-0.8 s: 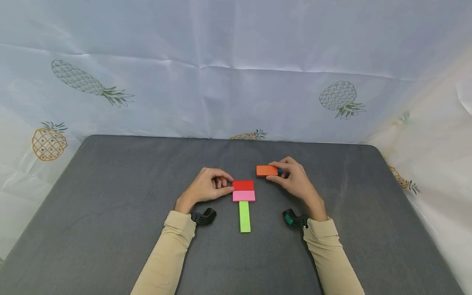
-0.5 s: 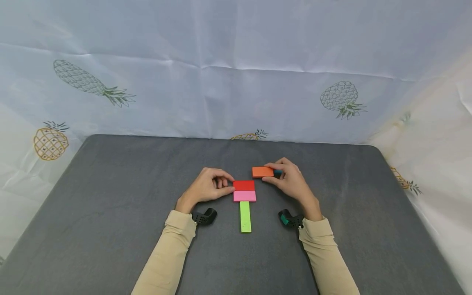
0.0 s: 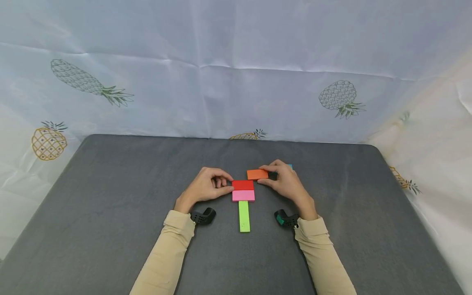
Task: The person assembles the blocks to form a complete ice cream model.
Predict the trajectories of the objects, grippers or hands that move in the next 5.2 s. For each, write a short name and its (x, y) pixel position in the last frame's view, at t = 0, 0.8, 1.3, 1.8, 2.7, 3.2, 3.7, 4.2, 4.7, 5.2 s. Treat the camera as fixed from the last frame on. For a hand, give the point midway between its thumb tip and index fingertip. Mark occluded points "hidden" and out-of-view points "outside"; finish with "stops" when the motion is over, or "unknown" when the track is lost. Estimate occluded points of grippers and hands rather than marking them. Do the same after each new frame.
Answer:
orange rectangular block: (257, 175) (249, 175) (247, 175) (244, 175) stops
right hand: (259, 177) (253, 177) (255, 175) (252, 176) (250, 175) (251, 175) (257, 173) (273, 166) (287, 165) (289, 169)

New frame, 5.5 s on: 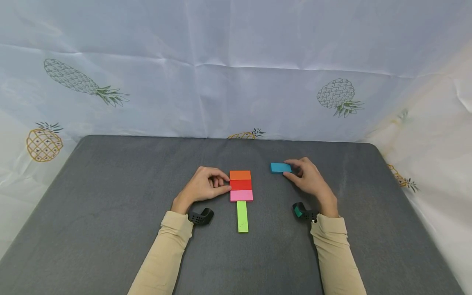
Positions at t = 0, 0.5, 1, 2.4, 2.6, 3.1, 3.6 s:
blue rectangular block: (281, 167) (272, 164) (261, 163) (250, 165) (250, 165) (245, 166) (241, 166)
right hand: (286, 169) (277, 165) (266, 164) (259, 164) (260, 165) (255, 166) (252, 167)

